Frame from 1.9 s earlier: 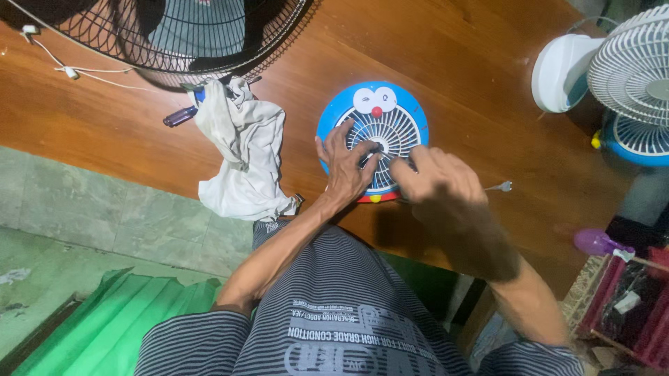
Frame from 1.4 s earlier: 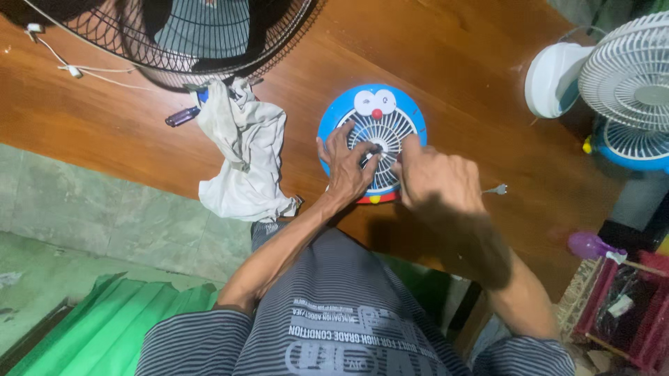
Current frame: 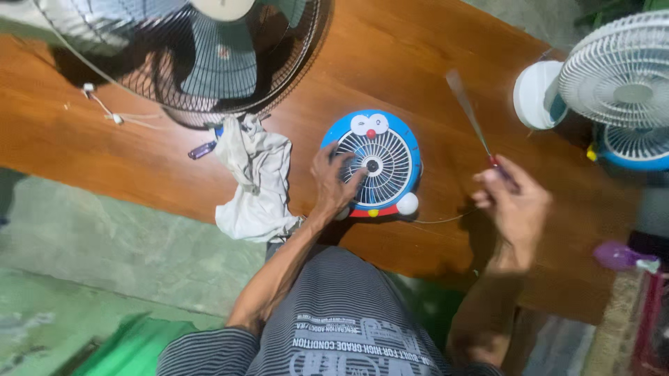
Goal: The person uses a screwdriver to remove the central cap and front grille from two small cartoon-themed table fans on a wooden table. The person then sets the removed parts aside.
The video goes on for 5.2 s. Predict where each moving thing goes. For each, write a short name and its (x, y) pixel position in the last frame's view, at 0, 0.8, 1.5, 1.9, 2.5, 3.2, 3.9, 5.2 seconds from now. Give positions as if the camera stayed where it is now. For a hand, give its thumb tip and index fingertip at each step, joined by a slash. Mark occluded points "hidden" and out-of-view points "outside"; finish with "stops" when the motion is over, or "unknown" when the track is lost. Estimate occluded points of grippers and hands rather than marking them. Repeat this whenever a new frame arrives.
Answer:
blue Doraemon table fan: (371, 163) (374, 169) (377, 158) (377, 170) (409, 180) (417, 186) (420, 186) (388, 209)
long screwdriver with red and purple handle: (484, 143) (471, 142) (486, 171) (470, 188) (474, 181) (466, 170) (438, 250) hidden
left hand: (363, 171)/(351, 154) (350, 144)/(337, 146) (341, 134)/(329, 127) (340, 153)/(336, 145) (410, 195)/(392, 164) (436, 204)/(418, 171) (427, 203)/(416, 170) (384, 246)/(386, 224)
right hand: (486, 175)/(492, 160) (430, 166)/(428, 165) (430, 189)/(433, 181) (422, 205)/(424, 202) (445, 194)/(442, 196) (437, 183)/(441, 184) (430, 252)/(433, 246) (414, 186)/(420, 178)

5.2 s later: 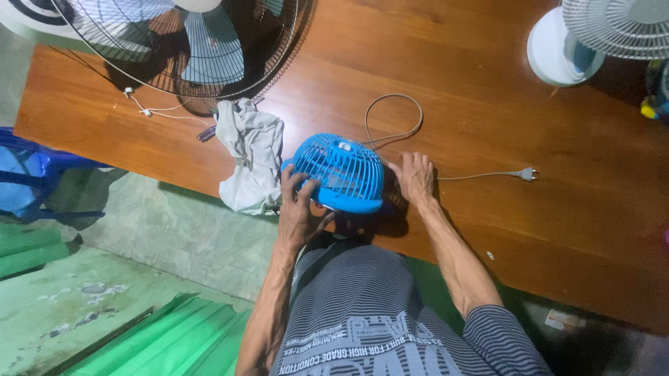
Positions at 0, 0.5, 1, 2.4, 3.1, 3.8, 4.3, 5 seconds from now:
blue Doraemon table fan: (336, 173) (340, 153) (339, 90) (357, 124) (352, 134) (344, 96) (357, 104) (356, 114)
left hand: (334, 212)/(318, 180) (329, 193)/(306, 159) (332, 126)/(294, 85) (362, 145)/(351, 108) (332, 164)/(323, 121) (337, 107)/(307, 68) (357, 116)/(347, 73) (357, 148)/(344, 134)
right hand: (397, 166)/(403, 158) (391, 162)/(394, 152) (381, 159)/(383, 160) (382, 50)/(387, 53) (357, 87)/(366, 88) (378, 156)/(377, 150) (387, 156)/(382, 150) (385, 154)/(383, 156)

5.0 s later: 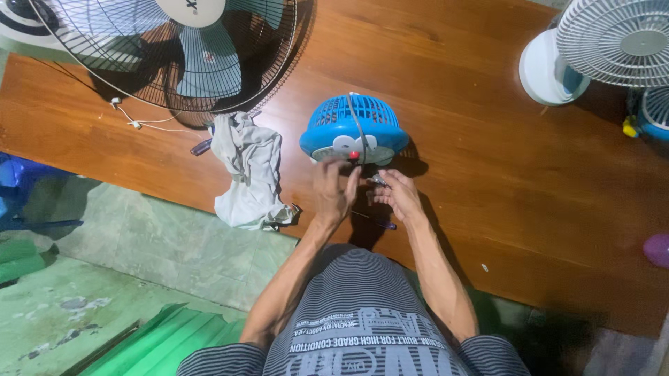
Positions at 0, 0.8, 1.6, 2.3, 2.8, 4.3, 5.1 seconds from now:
blue Doraemon table fan: (353, 131) (353, 131) (353, 131) (359, 135) (381, 119) (487, 16) (484, 15)
left hand: (357, 169)/(344, 156) (362, 178)/(360, 172) (344, 182)/(343, 173) (300, 143)/(309, 151) (330, 117)/(339, 122) (424, 18)/(426, 22) (384, 162)/(382, 160)
right hand: (383, 171)/(380, 173) (377, 172)/(374, 174) (366, 178)/(369, 175) (421, 142)/(415, 139) (436, 133)/(431, 130) (484, 85)/(507, 72) (447, 179)/(440, 172)

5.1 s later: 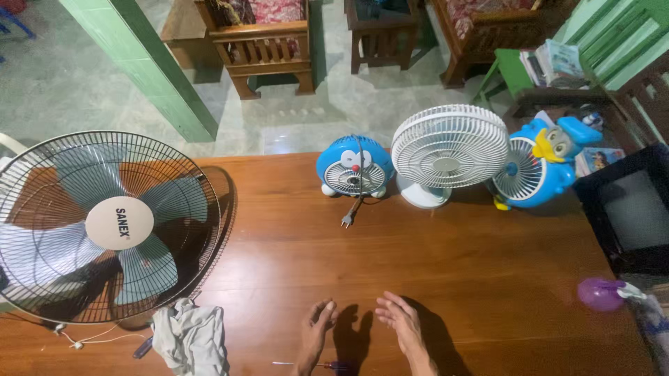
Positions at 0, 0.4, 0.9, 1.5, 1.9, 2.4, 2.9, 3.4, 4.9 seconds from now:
blue Donald Duck table fan: (536, 165) (536, 165) (536, 165) (536, 165) (536, 165) (536, 165) (545, 189) (560, 217) (297, 312)
left hand: (329, 307)/(330, 302) (339, 324)/(341, 317) (352, 327)/(356, 320) (409, 336)/(414, 330) (474, 300)/(474, 298) (528, 247)/(514, 241) (535, 235)/(514, 228) (510, 275)/(492, 269) (291, 338)/(303, 343)
right hand: (391, 301)/(386, 294) (406, 314)/(401, 306) (420, 340)/(415, 330) (480, 339)/(479, 328) (531, 295)/(529, 284) (567, 229)/(570, 225) (561, 202)/(575, 201) (585, 242)/(593, 245) (296, 349)/(307, 334)

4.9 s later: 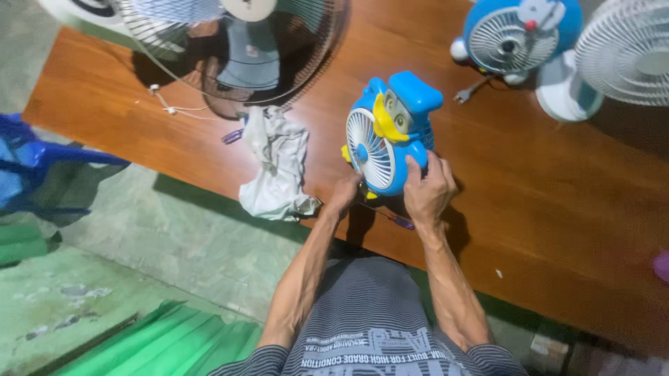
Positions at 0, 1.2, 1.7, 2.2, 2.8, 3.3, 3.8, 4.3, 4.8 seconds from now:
blue Donald Duck table fan: (387, 141) (361, 139) (370, 144) (370, 138) (354, 133) stops
left hand: (360, 167)/(366, 178) (307, 143)/(301, 133) (306, 152)/(302, 142) (300, 172)/(298, 164) (318, 146)/(303, 126) (348, 163)/(333, 128) stops
right hand: (409, 157)/(424, 149) (399, 164)/(392, 167) (406, 173)/(401, 172) (402, 166)/(395, 168) (400, 164)/(416, 159) (346, 142)/(364, 131) (342, 137)/(353, 126) (340, 139)/(356, 132) (344, 142)/(350, 123)

